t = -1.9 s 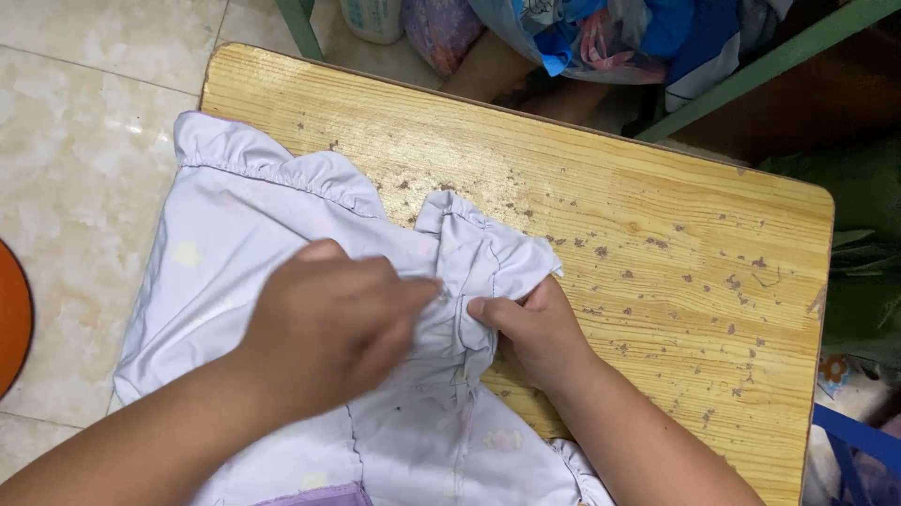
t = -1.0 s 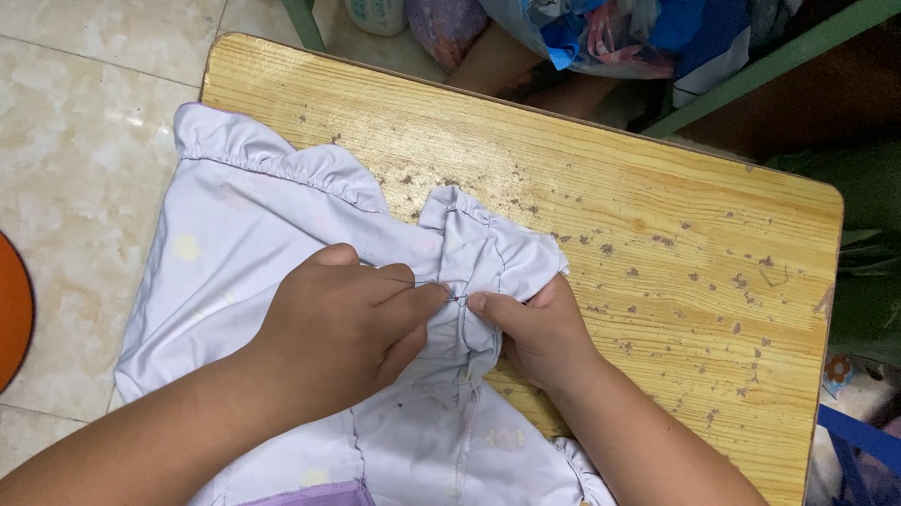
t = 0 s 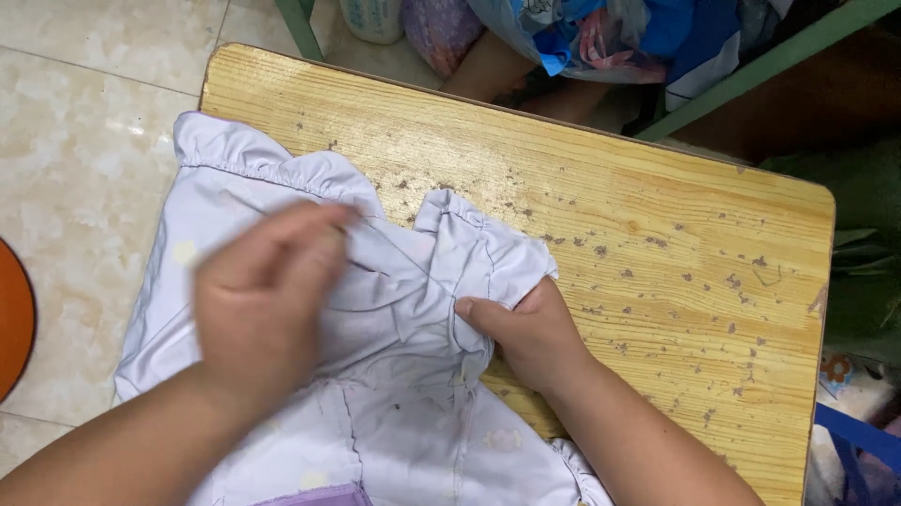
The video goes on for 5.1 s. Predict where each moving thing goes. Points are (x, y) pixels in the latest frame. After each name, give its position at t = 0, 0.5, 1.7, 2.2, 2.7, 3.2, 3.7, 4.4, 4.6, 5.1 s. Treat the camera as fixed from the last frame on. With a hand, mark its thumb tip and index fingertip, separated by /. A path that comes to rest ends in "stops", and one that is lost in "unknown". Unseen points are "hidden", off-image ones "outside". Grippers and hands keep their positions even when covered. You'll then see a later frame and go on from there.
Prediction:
lavender ruffled garment: (363, 337) (396, 389) (389, 378) (394, 387) (382, 377) (393, 388) (393, 383) (362, 336) (395, 383) (395, 383)
seam ripper with cream handle: (449, 297) (450, 296) hidden (447, 301) (375, 318) (412, 309) (444, 300) (449, 301) stops
left hand: (336, 238)/(350, 216) (408, 310)/(438, 301) (408, 307)/(430, 295) (410, 312)/(438, 301) (431, 300)/(453, 298) (409, 313)/(440, 309) (409, 310)/(439, 301) (330, 230)/(338, 233) (410, 310)/(439, 303) (418, 304)/(447, 305)
right hand: (459, 305)/(451, 273) (471, 292)/(465, 263) (471, 291)/(466, 269) (470, 294)/(465, 263) (470, 295)/(465, 270) (473, 291)/(467, 262) (472, 292)/(468, 265) (475, 287)/(468, 247) (476, 287)/(468, 262) (473, 289)/(466, 258)

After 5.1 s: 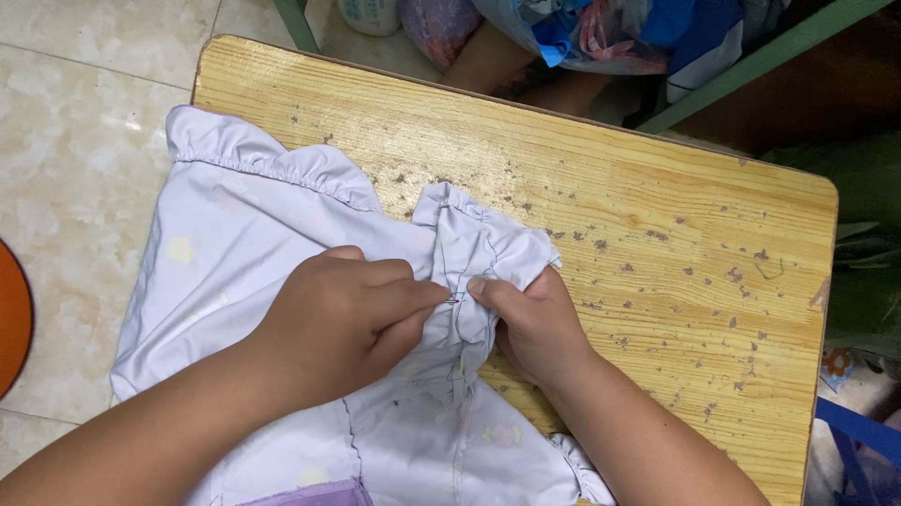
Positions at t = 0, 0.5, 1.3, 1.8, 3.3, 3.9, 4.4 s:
lavender ruffled garment: (391, 379) (376, 364) (393, 380) (380, 365) (367, 344) (389, 378) (389, 373)
seam ripper with cream handle: (450, 298) (449, 296) (446, 294) hidden (416, 259) (443, 294) (440, 292)
left hand: (414, 300)/(444, 301) (390, 294)/(419, 288) (411, 304)/(435, 299) (424, 282)/(445, 276) (395, 273)/(416, 257) (407, 298)/(435, 295) (406, 300)/(433, 293)
right hand: (471, 285)/(463, 253) (473, 281)/(463, 249) (474, 281)/(466, 254) (458, 298)/(446, 274) (462, 296)/(450, 277) (466, 296)/(473, 302) (463, 296)/(459, 296)

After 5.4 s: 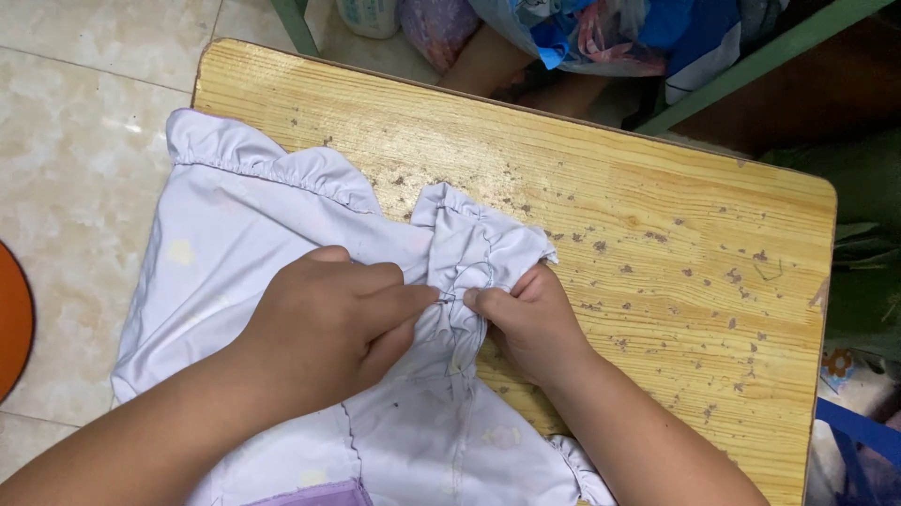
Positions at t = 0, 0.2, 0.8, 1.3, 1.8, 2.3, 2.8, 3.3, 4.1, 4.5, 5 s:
lavender ruffled garment: (389, 379) (389, 380) (389, 379) (362, 340) (394, 384) (391, 385) (391, 386) (382, 387) (390, 382) (389, 382) (360, 336)
seam ripper with cream handle: (441, 299) (442, 297) (447, 299) (253, 164) (358, 238) (438, 295) (436, 298) (437, 298) stops
left hand: (404, 309)/(432, 302) (406, 305)/(434, 298) (406, 303)/(442, 299) (244, 183)/(259, 154) (406, 315)/(440, 308) (400, 307)/(425, 304) (400, 311)/(422, 308) (419, 331)/(445, 334) (403, 305)/(430, 303) (403, 304)/(432, 310) (326, 303)/(359, 295)
right hand: (463, 296)/(464, 304) (463, 296)/(464, 304) (462, 297)/(456, 294) (461, 293)/(465, 307) (458, 299)/(454, 293) (459, 299)/(451, 284) (459, 299)/(451, 278) (460, 296)/(457, 284) (462, 294)/(454, 284) (463, 295)/(465, 300) (461, 285)/(483, 313)

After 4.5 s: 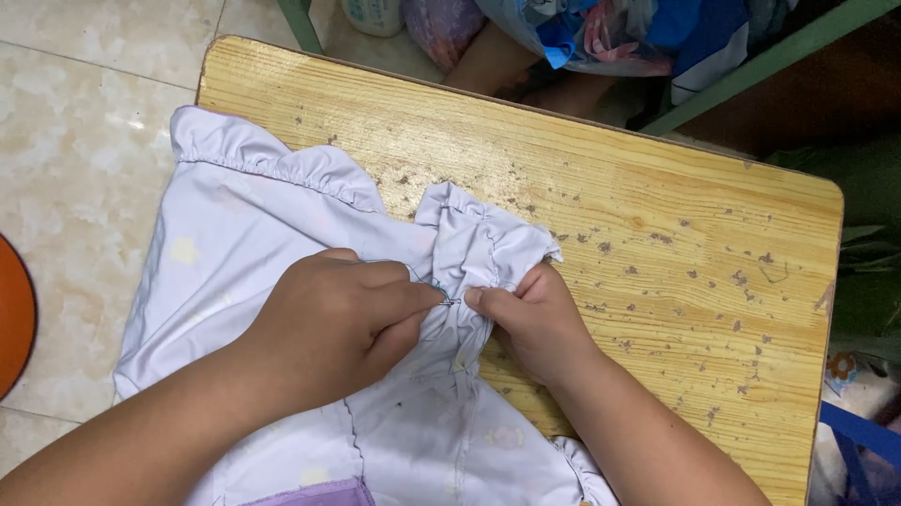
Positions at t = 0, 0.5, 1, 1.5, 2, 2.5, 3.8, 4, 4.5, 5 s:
lavender ruffled garment: (391, 382) (363, 336) (395, 385) (393, 381) (377, 358) (395, 392) (388, 390) (383, 373) (400, 392) (396, 392)
seam ripper with cream handle: (446, 301) (446, 303) (446, 304) (447, 301) (368, 288) (406, 293) (413, 315) (394, 287) (441, 302) (439, 303)
left hand: (407, 304)/(436, 310) (330, 304)/(364, 296) (413, 312)/(440, 308) (414, 306)/(444, 302) (418, 279)/(442, 274) (458, 340)/(432, 288) (444, 322)/(450, 339) (423, 304)/(413, 279) (408, 319)/(413, 320) (406, 314)/(434, 306)
right hand: (466, 295)/(469, 300) (465, 285)/(487, 313) (467, 288)/(467, 299) (466, 289)/(462, 290) (451, 319)/(464, 322) (470, 303)/(458, 297) (464, 307)/(456, 301) (470, 300)/(459, 288) stops

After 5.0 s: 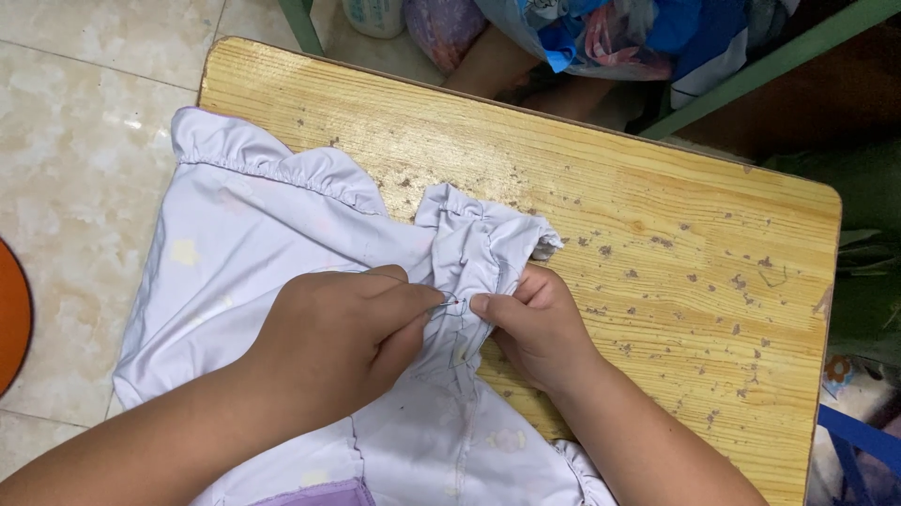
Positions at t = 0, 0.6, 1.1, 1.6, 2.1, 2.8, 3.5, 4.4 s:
lavender ruffled garment: (397, 394) (363, 340) (359, 336) (396, 387) (396, 386) (398, 386) (363, 337) (393, 382)
seam ripper with cream handle: (441, 305) (354, 217) (119, 107) (448, 304) (457, 310) (450, 305) (388, 263) (447, 307)
left hand: (408, 315)/(436, 308) (342, 233)/(357, 219) (110, 142)/(120, 137) (404, 319)/(426, 317) (428, 316)/(455, 311) (408, 320)/(433, 315) (366, 267)/(385, 254) (408, 312)/(433, 313)
right hand: (470, 301)/(464, 287) (466, 297)/(454, 280) (470, 299)/(466, 305) (472, 300)/(472, 298) (470, 299)/(467, 297) (470, 298)/(467, 293) (470, 294)/(511, 313) (472, 294)/(504, 319)

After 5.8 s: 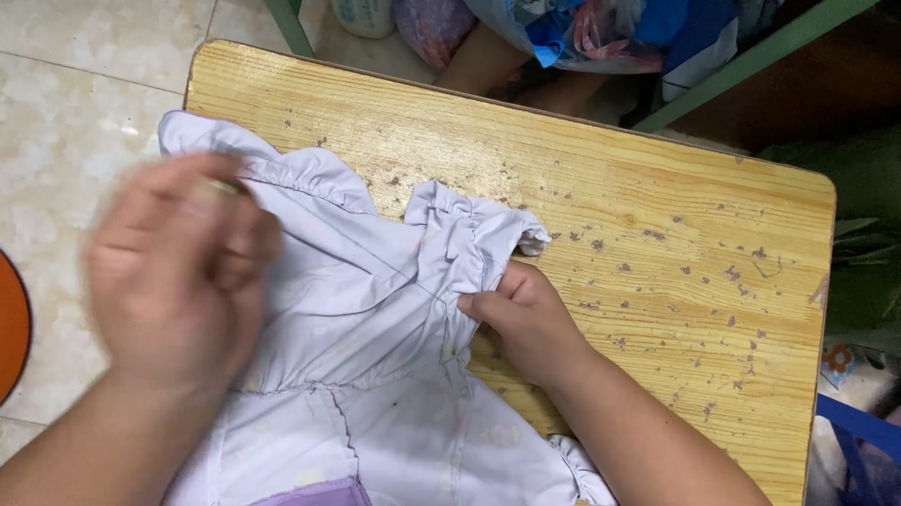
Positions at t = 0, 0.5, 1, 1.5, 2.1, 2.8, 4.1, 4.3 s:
lavender ruffled garment: (352, 337) (388, 388) (387, 389) (386, 385) (388, 386) (364, 350) (388, 396) (387, 397)
seam ripper with cream handle: (221, 187) (435, 308) (446, 311) (436, 305) (441, 311) (387, 274) (431, 312) (429, 310)
left hand: (218, 192)/(237, 175) (392, 327)/(417, 319) (407, 316)/(440, 312) (391, 319)/(421, 315) (404, 321)/(435, 313) (378, 283)/(400, 266) (415, 319)/(386, 338) (411, 318)/(369, 345)

